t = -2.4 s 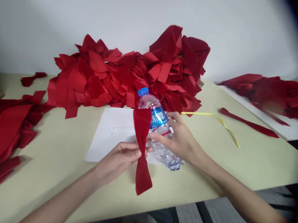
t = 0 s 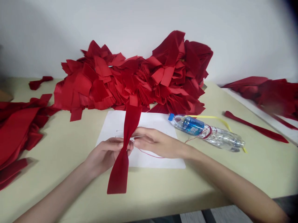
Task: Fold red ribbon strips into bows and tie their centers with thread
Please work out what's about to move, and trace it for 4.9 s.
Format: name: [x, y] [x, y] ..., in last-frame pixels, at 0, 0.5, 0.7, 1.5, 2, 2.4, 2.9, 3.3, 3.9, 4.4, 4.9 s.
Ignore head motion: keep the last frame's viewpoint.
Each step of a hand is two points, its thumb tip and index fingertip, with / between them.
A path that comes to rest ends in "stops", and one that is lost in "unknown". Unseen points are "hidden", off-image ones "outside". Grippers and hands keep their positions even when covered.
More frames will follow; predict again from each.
red velvet ribbon bow: [125, 147] [125, 144] [125, 143] [127, 149] [129, 151] [128, 149] [126, 146] [125, 144] [128, 150] [128, 150] [130, 155]
thin red thread: [150, 155] [164, 151] [164, 150] [159, 146] [156, 152] [182, 142] [164, 146] [164, 146] [164, 146] [168, 146] [138, 151]
left hand: [125, 145]/[128, 148] [124, 142]/[127, 145] [124, 143]/[126, 146] [128, 148]/[130, 150] [129, 152]/[133, 154] [129, 148]/[131, 152] [125, 145]/[130, 146] [125, 143]/[129, 144] [128, 147]/[132, 151] [129, 148]/[131, 152] [129, 152]/[133, 155]
right hand: [136, 142]/[127, 140] [138, 136]/[140, 141] [145, 136]/[148, 142] [159, 143]/[163, 148] [152, 137]/[145, 133] [130, 149]/[131, 154] [146, 133]/[148, 137] [148, 135]/[148, 139] [152, 132]/[157, 135] [163, 129]/[166, 132] [143, 144]/[143, 150]

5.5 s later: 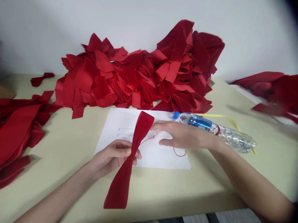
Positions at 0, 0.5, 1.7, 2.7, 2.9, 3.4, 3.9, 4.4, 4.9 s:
red velvet ribbon bow: [133, 154] [134, 155] [133, 152] [134, 143] stops
thin red thread: [174, 151] [195, 140] [194, 140] [191, 145] [189, 145] [186, 146] [185, 146] [177, 154] [177, 155]
left hand: [133, 152]/[137, 155] [134, 153]/[139, 153] [133, 150]/[137, 151] [135, 143]/[138, 139] [134, 143]/[137, 139] [134, 142]/[137, 139] [133, 141]/[135, 140] [134, 144]/[134, 141] [135, 146]/[136, 140]
right hand: [161, 141]/[151, 137] [138, 156]/[135, 159] [138, 155]/[135, 155] [136, 140]/[136, 144] [136, 140]/[137, 144] [137, 139]/[137, 143] [135, 136]/[136, 140] [135, 138]/[138, 143] [135, 139]/[139, 145]

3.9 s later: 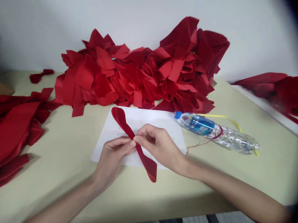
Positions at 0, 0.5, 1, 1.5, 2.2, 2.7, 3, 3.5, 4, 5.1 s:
red velvet ribbon bow: [136, 141] [134, 141] [135, 143] [135, 143] [133, 151] [142, 199] [144, 193] [137, 157] [131, 153] [130, 149]
thin red thread: [189, 147] [180, 156] [180, 156] [199, 144] [181, 157] [202, 147] [146, 178] [181, 155] [212, 154] [140, 150]
white paper sheet with measuring lines: [144, 137] [144, 137] [144, 137] [144, 137] [144, 137] [144, 137] [144, 137] [146, 135] [146, 152] [146, 150]
left hand: [135, 141]/[137, 140] [136, 144]/[136, 141] [136, 146]/[137, 140] [134, 141]/[138, 143] [134, 146]/[135, 142] [141, 195]/[147, 189] [142, 193]/[142, 183] [135, 159]/[137, 145] [133, 150]/[131, 140] [131, 147]/[125, 139]
right hand: [137, 136]/[137, 140] [137, 138]/[140, 143] [137, 139]/[141, 145] [141, 138]/[142, 143] [142, 144]/[143, 148] [144, 172]/[141, 173] [145, 169]/[145, 174] [153, 134]/[154, 139] [142, 158]/[138, 162] [148, 152]/[147, 157]

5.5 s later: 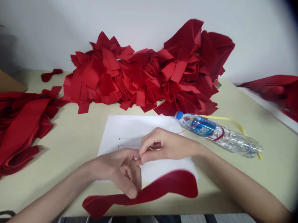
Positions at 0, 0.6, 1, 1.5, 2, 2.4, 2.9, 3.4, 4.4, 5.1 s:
red velvet ribbon bow: [136, 198] [133, 183] [139, 181] [132, 143] [132, 145] [133, 145] [137, 186] [139, 171] [135, 141] [130, 133]
thin red thread: [181, 132] [183, 134] [182, 133] [141, 144] [141, 145] [144, 145] [185, 132] [190, 138] [144, 137] [142, 136]
left hand: [135, 195]/[143, 172] [131, 181]/[138, 158] [141, 182]/[142, 161] [133, 140]/[127, 134] [133, 141]/[122, 137] [135, 142]/[122, 138] [134, 182]/[133, 158] [144, 167]/[144, 154] [133, 138]/[138, 137] [129, 132]/[132, 132]
right hand: [144, 159]/[142, 160] [145, 155]/[142, 160] [140, 157]/[140, 161] [148, 143]/[146, 148] [147, 150]/[147, 153] [153, 150]/[152, 152] [148, 162]/[145, 163] [149, 162]/[147, 171] [146, 131]/[137, 130] [148, 140]/[148, 145]

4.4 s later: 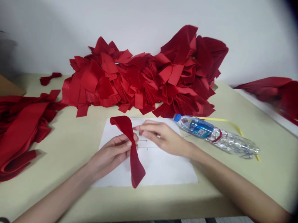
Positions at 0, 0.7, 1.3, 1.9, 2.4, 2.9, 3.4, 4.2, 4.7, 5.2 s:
red velvet ribbon bow: [133, 144] [128, 136] [124, 138] [125, 154] [131, 142] [132, 141] [135, 147] [137, 147] [137, 147] [139, 188]
clear plastic water bottle with blue cap: [215, 136] [215, 136] [214, 139] [222, 153] [213, 146] stops
thin red thread: [142, 141] [140, 139] [136, 140] [179, 156] [167, 139] [160, 127] stops
left hand: [132, 141]/[136, 140] [127, 135]/[130, 135] [126, 139]/[126, 138] [132, 151]/[131, 158] [131, 141]/[136, 141] [132, 139]/[137, 139] [135, 144]/[140, 142] [135, 146]/[138, 146] [136, 148]/[139, 138] [137, 192]/[141, 185]
right hand: [144, 134]/[135, 133] [146, 143]/[146, 148] [147, 131]/[148, 144] [152, 139]/[155, 149] [176, 114]/[161, 105] [189, 98]/[182, 89] [137, 158]/[138, 149] [143, 144]/[145, 150] [144, 147]/[142, 151] [144, 170]/[142, 171]

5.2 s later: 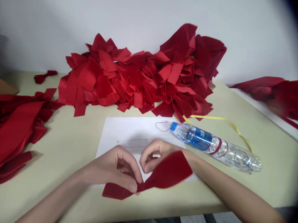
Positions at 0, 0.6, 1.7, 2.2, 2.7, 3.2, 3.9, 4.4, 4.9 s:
red velvet ribbon bow: [141, 187] [138, 156] [137, 146] [139, 146] [136, 150] [130, 140] [138, 174] [137, 176] [137, 160]
left hand: [139, 192]/[143, 185] [137, 152]/[134, 154] [127, 149]/[122, 152] [127, 150]/[124, 151] [129, 156]/[131, 148] [131, 139]/[131, 146] [138, 176]/[136, 179] [139, 178]/[137, 178] [139, 162]/[140, 163]
right hand: [145, 170]/[143, 170] [146, 158]/[146, 160] [156, 136]/[152, 132] [152, 142]/[156, 141] [149, 145]/[149, 144] [153, 124]/[146, 133] [142, 169]/[140, 170] [146, 170]/[144, 176] [145, 156]/[141, 161]

